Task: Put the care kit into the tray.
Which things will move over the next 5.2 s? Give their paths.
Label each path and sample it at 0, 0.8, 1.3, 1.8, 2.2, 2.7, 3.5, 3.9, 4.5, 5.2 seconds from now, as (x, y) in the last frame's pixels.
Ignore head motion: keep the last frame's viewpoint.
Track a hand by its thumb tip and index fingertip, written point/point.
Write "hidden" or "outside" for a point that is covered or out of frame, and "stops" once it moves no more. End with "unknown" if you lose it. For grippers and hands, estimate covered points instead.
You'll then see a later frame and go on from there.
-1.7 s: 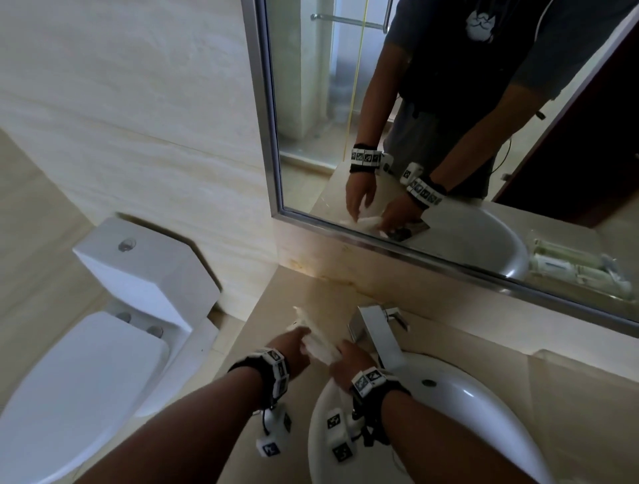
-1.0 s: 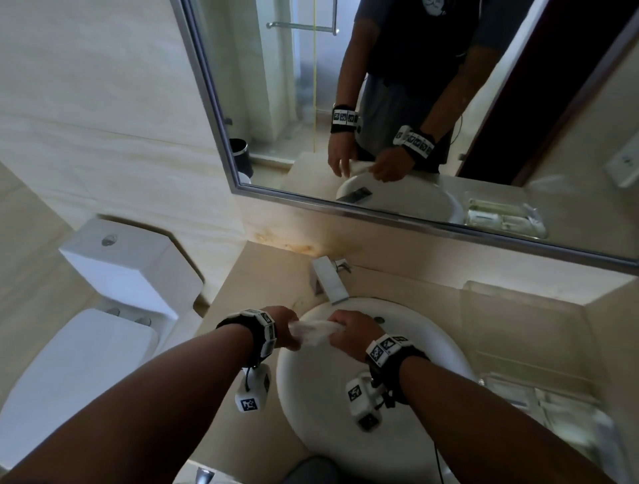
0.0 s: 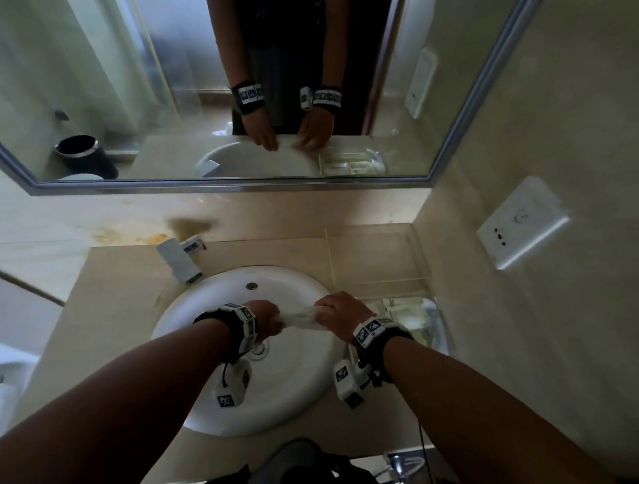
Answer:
white care kit packet: (299, 318) (388, 338) (388, 340) (390, 341) (393, 342) (396, 341) (390, 343) stops
left hand: (279, 325)/(273, 331) (372, 348)/(371, 330) (366, 347)/(375, 325) (371, 352)/(380, 326) (372, 352)/(376, 332) (373, 351)/(380, 327) (378, 331)/(380, 314) (401, 335)/(393, 309) (398, 329)/(385, 303) (400, 332)/(391, 308)
right hand: (316, 315)/(313, 320) (421, 335)/(412, 334) (412, 341)/(405, 330) (414, 349)/(415, 338) (409, 358)/(410, 343) (411, 356)/(412, 342) (406, 330)/(411, 305) (401, 330)/(400, 306) (400, 326)/(397, 306) (399, 325)/(393, 308)

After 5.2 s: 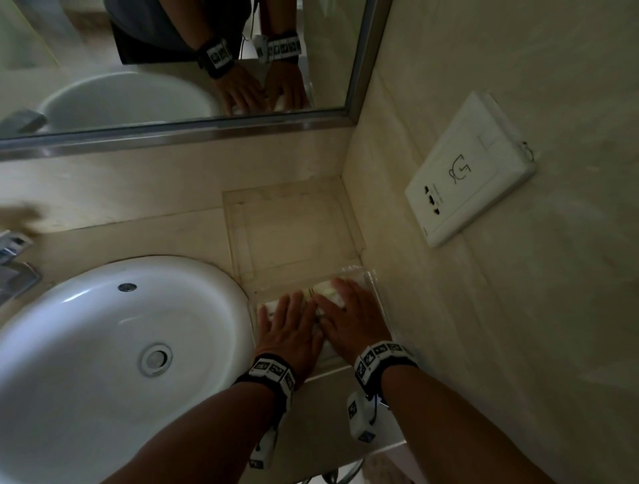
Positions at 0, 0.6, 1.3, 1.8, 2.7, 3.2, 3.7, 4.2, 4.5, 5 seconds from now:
white care kit packet: (307, 346) (307, 346) (307, 346) (307, 346) (307, 335) (303, 318) (302, 308) (294, 292) (291, 284) (289, 271)
clear plastic toiletry tray: (316, 327) (316, 327) (316, 327) (314, 328) (314, 320) (309, 305) (308, 297) (301, 282) (297, 273) (296, 261)
left hand: (322, 328)/(313, 295) (328, 343)/(315, 299) (291, 326)/(280, 287) (258, 329)/(246, 307) (256, 324)/(255, 324) (248, 310)/(249, 309) (249, 296)/(250, 295) (239, 287)/(244, 279) (246, 282)/(235, 262) (246, 276)/(243, 242)
right hand: (323, 316)/(318, 293) (322, 320)/(319, 291) (326, 324)/(329, 298) (358, 346)/(360, 345) (353, 348)/(351, 345) (345, 329)/(344, 327) (344, 325)/(340, 323) (336, 309)/(333, 309) (332, 302)/(328, 302) (332, 285)/(326, 289)

